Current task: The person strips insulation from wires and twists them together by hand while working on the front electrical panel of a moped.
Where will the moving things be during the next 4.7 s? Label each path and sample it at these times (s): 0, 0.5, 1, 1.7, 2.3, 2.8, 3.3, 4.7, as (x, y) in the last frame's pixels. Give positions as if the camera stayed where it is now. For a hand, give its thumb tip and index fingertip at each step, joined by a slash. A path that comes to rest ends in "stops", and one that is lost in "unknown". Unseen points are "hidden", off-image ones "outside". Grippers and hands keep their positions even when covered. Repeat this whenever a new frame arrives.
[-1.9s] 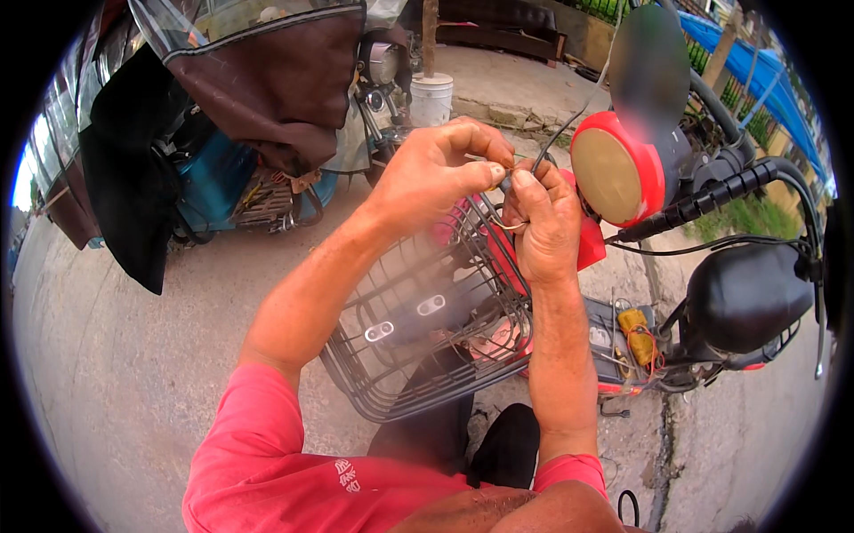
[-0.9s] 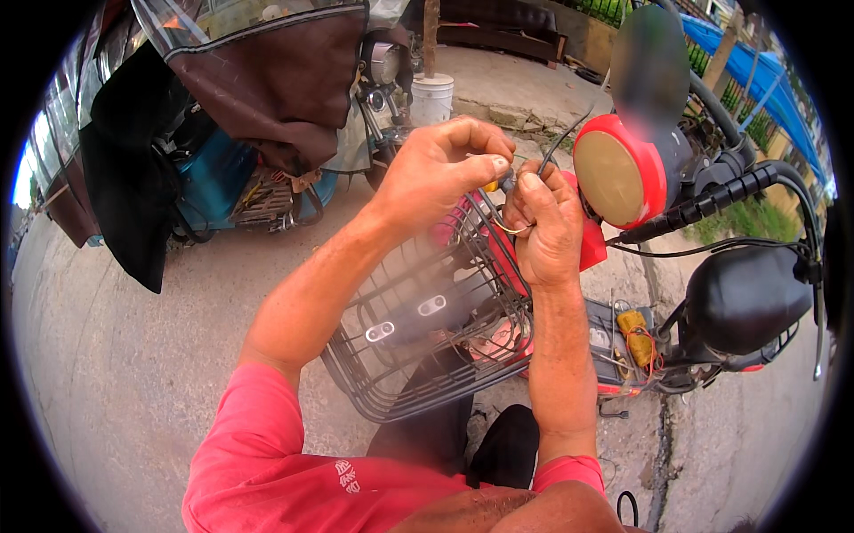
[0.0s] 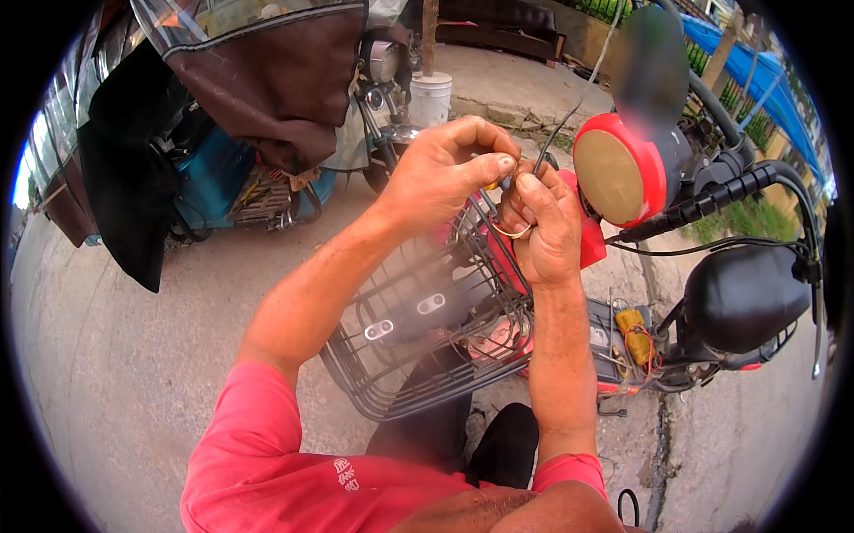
left hand: (510, 165)/(511, 161) (492, 151)/(498, 151) (497, 164)/(504, 166) (497, 172)/(503, 160) (493, 178)/(503, 160) (500, 180)/(506, 158) (502, 176)/(504, 166) (489, 131)/(495, 188)

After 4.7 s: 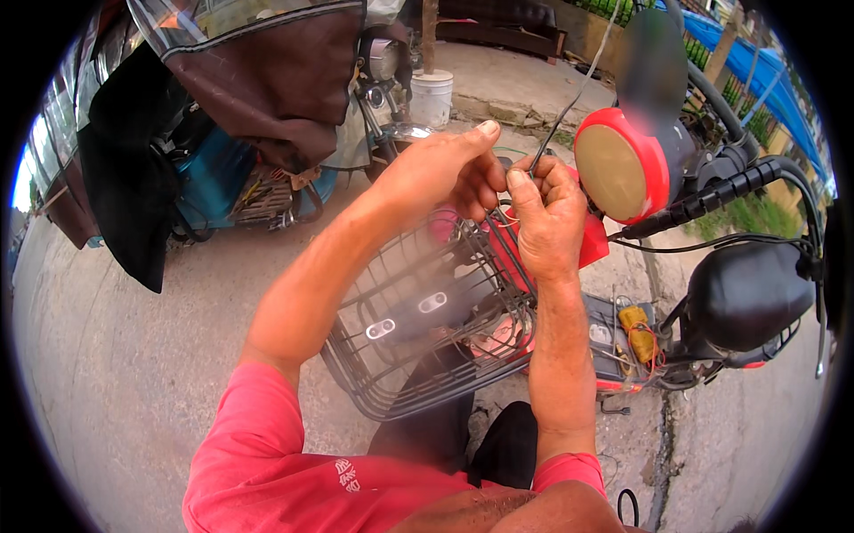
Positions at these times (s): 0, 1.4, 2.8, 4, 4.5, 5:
left hand: (489, 127)/(495, 184) (500, 175)/(493, 178) (504, 173)/(502, 170) (492, 138)/(498, 172) (507, 163)/(500, 174) (507, 154)/(508, 154)

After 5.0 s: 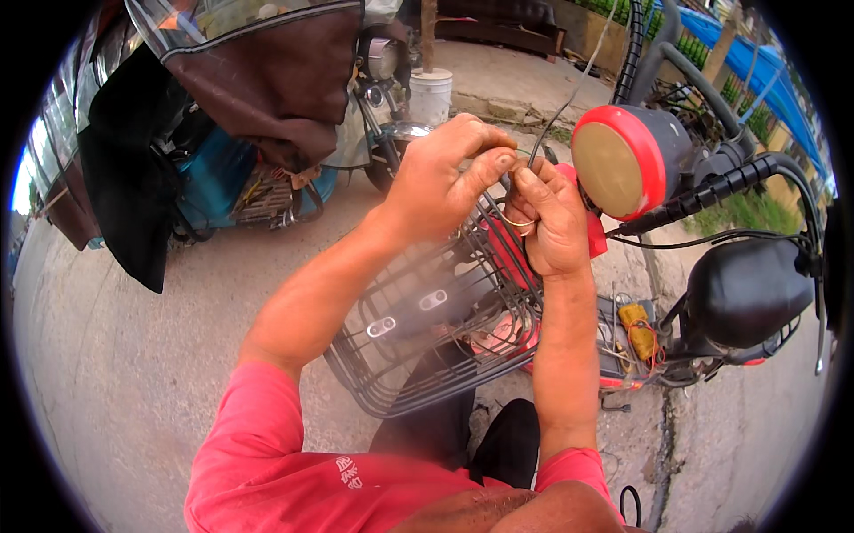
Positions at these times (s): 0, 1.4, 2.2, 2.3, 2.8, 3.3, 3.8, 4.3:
left hand: (505, 152)/(506, 152) (499, 139)/(495, 177) (502, 164)/(499, 152) (500, 156)/(496, 144) (505, 156)/(501, 177) (504, 154)/(501, 184) (512, 182)/(503, 179) (498, 141)/(499, 179)

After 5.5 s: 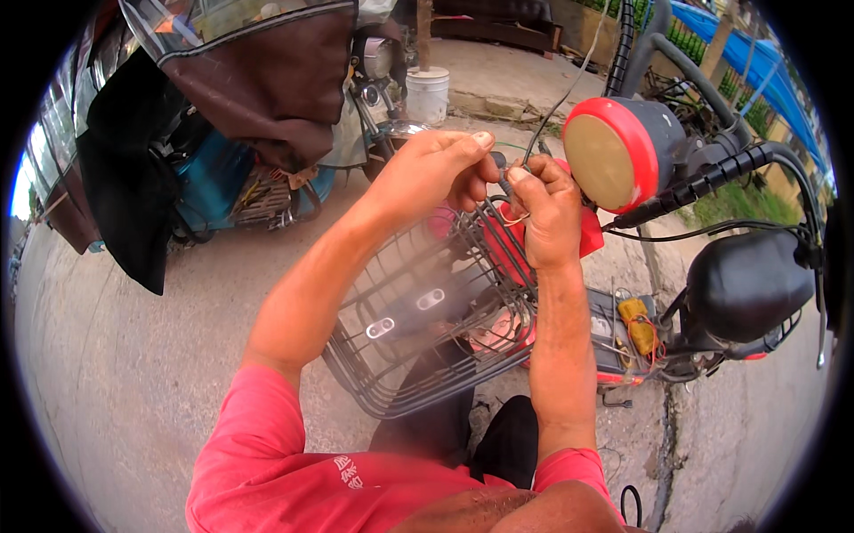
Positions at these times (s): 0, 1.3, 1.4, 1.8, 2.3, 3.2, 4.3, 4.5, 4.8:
bundle of thin electrical wires: (516, 167) (512, 166) (513, 167) (516, 164) (521, 164) (511, 141) (510, 154) (515, 161) (524, 167)
left hand: (488, 144)/(488, 176) (499, 158)/(494, 185) (501, 165)/(492, 183) (493, 175)/(499, 163) (505, 157)/(505, 155) (487, 131)/(494, 137) (501, 164)/(499, 161) (498, 152)/(499, 161) (506, 154)/(509, 170)
right hand: (514, 170)/(516, 175) (511, 170)/(509, 177) (512, 171)/(510, 179) (518, 171)/(513, 178) (518, 181)/(512, 166) (535, 162)/(542, 139) (529, 167)/(518, 133) (536, 174)/(542, 134) (525, 188)/(516, 173)

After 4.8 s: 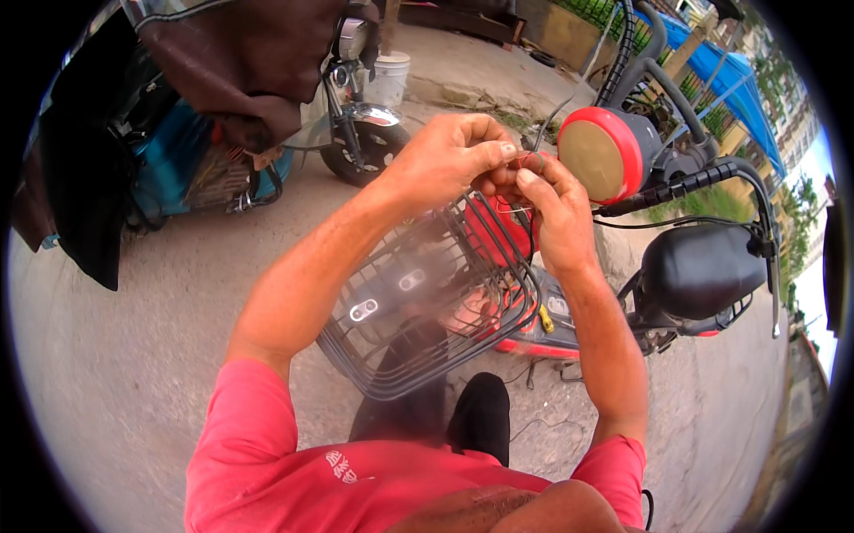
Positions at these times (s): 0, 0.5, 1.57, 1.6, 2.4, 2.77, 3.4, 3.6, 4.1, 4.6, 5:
left hand: (515, 147)/(512, 160) (515, 159)/(511, 169) (518, 161)/(511, 179) (518, 163)/(510, 178) (512, 143)/(503, 181) (514, 161)/(502, 169) (513, 139)/(502, 178) (520, 158)/(507, 190) (504, 170)/(512, 161) (520, 161)/(509, 185) (504, 173)/(495, 172)
right hand: (522, 177)/(512, 163) (527, 167)/(523, 162) (530, 166)/(527, 171) (530, 166)/(527, 172) (531, 169)/(529, 171) (530, 169)/(530, 175) (534, 167)/(538, 179) (529, 167)/(533, 176) (535, 165)/(546, 174) (529, 168)/(533, 178) (525, 169)/(520, 172)

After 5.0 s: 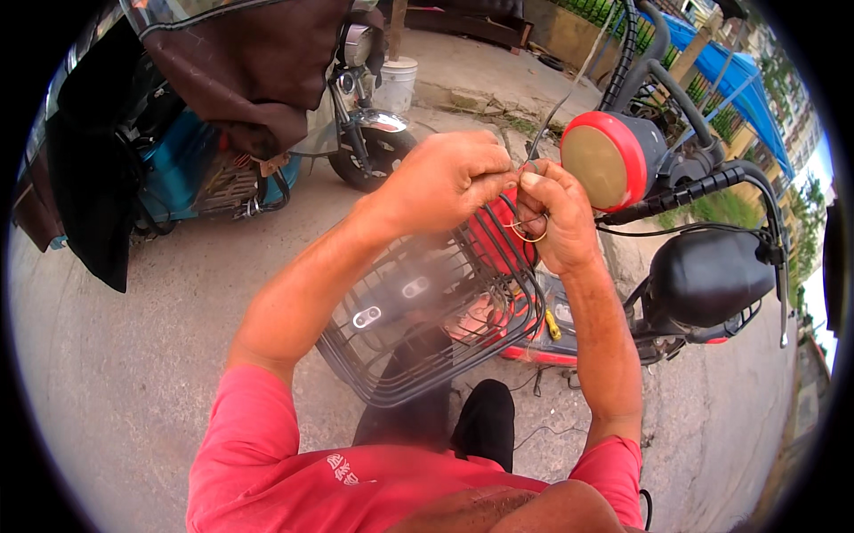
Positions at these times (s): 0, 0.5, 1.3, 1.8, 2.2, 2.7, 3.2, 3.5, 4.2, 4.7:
left hand: (505, 181)/(497, 180) (504, 186)/(511, 174) (515, 183)/(505, 190) (497, 151)/(503, 151) (512, 177)/(506, 197) (505, 172)/(506, 156) (513, 175)/(510, 200) (494, 187)/(501, 176) (506, 171)/(503, 182) (493, 169)/(496, 161)
right hand: (527, 176)/(522, 179) (531, 177)/(529, 183) (532, 183)/(531, 187) (536, 186)/(538, 189) (531, 183)/(531, 185) (527, 179)/(530, 181) (526, 180)/(531, 184) (530, 181)/(531, 183) (522, 182)/(526, 180) (526, 172)/(521, 174)

